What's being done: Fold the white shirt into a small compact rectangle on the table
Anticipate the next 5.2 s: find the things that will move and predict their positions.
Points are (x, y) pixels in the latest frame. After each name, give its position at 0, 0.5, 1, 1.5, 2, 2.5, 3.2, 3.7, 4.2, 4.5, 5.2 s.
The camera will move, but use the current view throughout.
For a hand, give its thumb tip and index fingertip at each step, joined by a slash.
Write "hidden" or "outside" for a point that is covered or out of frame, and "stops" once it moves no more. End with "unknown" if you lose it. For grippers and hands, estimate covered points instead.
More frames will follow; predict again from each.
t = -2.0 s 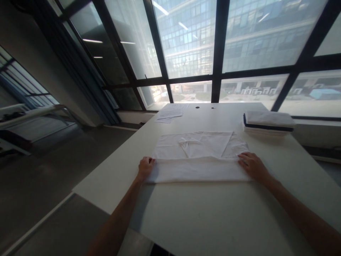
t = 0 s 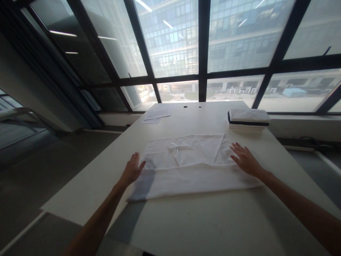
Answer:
white shirt: (189, 164) (190, 166) (193, 167) (193, 163) (192, 170) (191, 171) (191, 171) (199, 171) (197, 171) (192, 172) (188, 171)
left hand: (145, 161)/(141, 154) (155, 142)/(156, 138) (155, 139)/(156, 139) (148, 138)/(150, 136) (145, 168)/(150, 166) (148, 171)/(152, 169) (191, 160)/(193, 151) (173, 165)/(174, 155) (147, 175)/(154, 170) (146, 173)/(151, 169) (180, 160)/(181, 152)
right hand: (232, 156)/(228, 147) (216, 137)/(214, 132) (216, 135)/(214, 135) (220, 134)/(219, 133) (229, 153)/(226, 154) (232, 154)/(227, 156) (194, 158)/(195, 150) (211, 151)/(213, 144) (207, 165)/(204, 163) (205, 160)/(205, 162) (201, 151)/(203, 144)

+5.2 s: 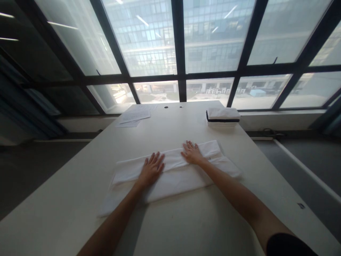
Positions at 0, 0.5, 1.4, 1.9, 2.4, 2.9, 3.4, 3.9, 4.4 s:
white shirt: (172, 173) (179, 171) (174, 171) (172, 174) (169, 176) (164, 174) (153, 177) stops
left hand: (162, 163)/(163, 155) (167, 163)/(166, 154) (184, 156)/(183, 149) (189, 161)/(187, 152) (189, 160)/(188, 153) (191, 163)/(194, 155) (178, 149)/(182, 152) (180, 150)/(183, 151) (180, 153)/(183, 153)
right hand: (183, 151)/(185, 143) (200, 147)/(202, 140) (198, 148)/(197, 142) (217, 139)/(217, 137) (218, 149)/(219, 153) (207, 145)/(205, 142) (175, 168)/(172, 161) (189, 187)/(179, 175) (188, 181)/(182, 176)

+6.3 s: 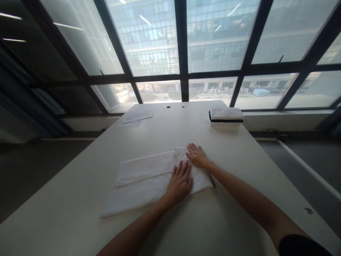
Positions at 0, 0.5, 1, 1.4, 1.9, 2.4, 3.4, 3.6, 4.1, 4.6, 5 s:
white shirt: (159, 179) (157, 179) (159, 178) (160, 178) (162, 179) (162, 179) (163, 178) (163, 179) (165, 178) (167, 178) (168, 177)
left hand: (190, 179)/(191, 165) (182, 159)/(186, 152) (176, 150)/(178, 147) (165, 164)/(166, 157) (165, 169)/(163, 160) (165, 169)/(163, 160) (165, 169)/(164, 159) (165, 170)/(163, 160) (161, 169)/(160, 160) (117, 182)/(116, 180) (123, 177)/(122, 177)
right hand: (187, 153)/(188, 146) (185, 159)/(187, 151) (180, 186)/(176, 177) (175, 159)/(178, 150) (176, 159)/(177, 149) (176, 152)/(176, 154) (171, 175)/(172, 165) (168, 181)/(166, 170) (174, 169)/(173, 159) (176, 171)/(177, 159) (176, 171)/(177, 159)

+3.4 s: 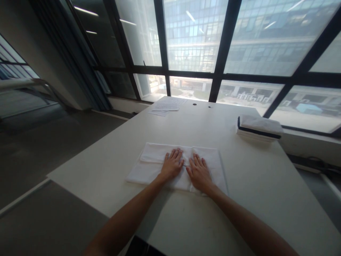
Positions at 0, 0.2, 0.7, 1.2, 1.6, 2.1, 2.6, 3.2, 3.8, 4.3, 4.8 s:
white shirt: (179, 168) (179, 168) (181, 168) (183, 169) (184, 169) (196, 169) (195, 169) (193, 170) stops
left hand: (182, 160)/(183, 151) (182, 161)/(182, 151) (179, 159)/(179, 150) (142, 158)/(141, 156) (148, 154)/(147, 155) (184, 159)/(184, 150) (191, 156)/(193, 151) (191, 164)/(193, 154) (179, 144)/(181, 143) (174, 143)/(175, 144) (185, 165)/(186, 155)
right hand: (187, 167)/(189, 158) (184, 171)/(183, 161) (191, 163)/(192, 153) (192, 165)/(196, 155) (193, 165)/(195, 155) (193, 165)/(195, 154) (194, 164)/(195, 154) (195, 165)/(194, 155) (194, 164)/(193, 155) (191, 165)/(190, 158) (191, 165)/(190, 157)

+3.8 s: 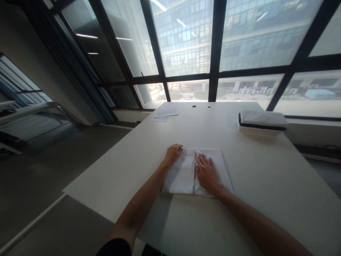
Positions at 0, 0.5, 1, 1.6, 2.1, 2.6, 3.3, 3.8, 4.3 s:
white shirt: (197, 171) (197, 171) (196, 170) (198, 170) (197, 169) (195, 170) (195, 169) (192, 169) (180, 165)
left hand: (181, 147)/(183, 146) (177, 147)/(178, 148) (189, 167)/(189, 157) (194, 162)/(195, 154) (190, 169)/(193, 160) (199, 157)/(198, 151) (196, 164)/(195, 153) (194, 173)/(195, 162) (179, 143)/(185, 149)
right hand: (198, 166)/(196, 157) (195, 167)/(193, 160) (195, 167)/(193, 159) (198, 166)/(197, 156) (193, 177)/(193, 166) (213, 176)/(211, 166) (215, 165)/(211, 156) (207, 161)/(204, 153) (169, 168)/(168, 161)

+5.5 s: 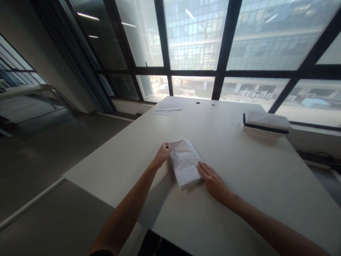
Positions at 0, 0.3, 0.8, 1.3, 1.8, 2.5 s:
white shirt: (185, 164) (185, 163) (188, 164) (204, 168) stops
left hand: (173, 147)/(173, 143) (194, 154)/(201, 149) (187, 143)/(188, 138) (191, 154)/(191, 145) (198, 157)/(197, 149) (187, 159)/(187, 154)
right hand: (210, 180)/(196, 166) (191, 163)/(192, 151) (181, 178)/(179, 165) (217, 164)/(207, 165) (210, 164)/(217, 155) (221, 167)/(226, 158)

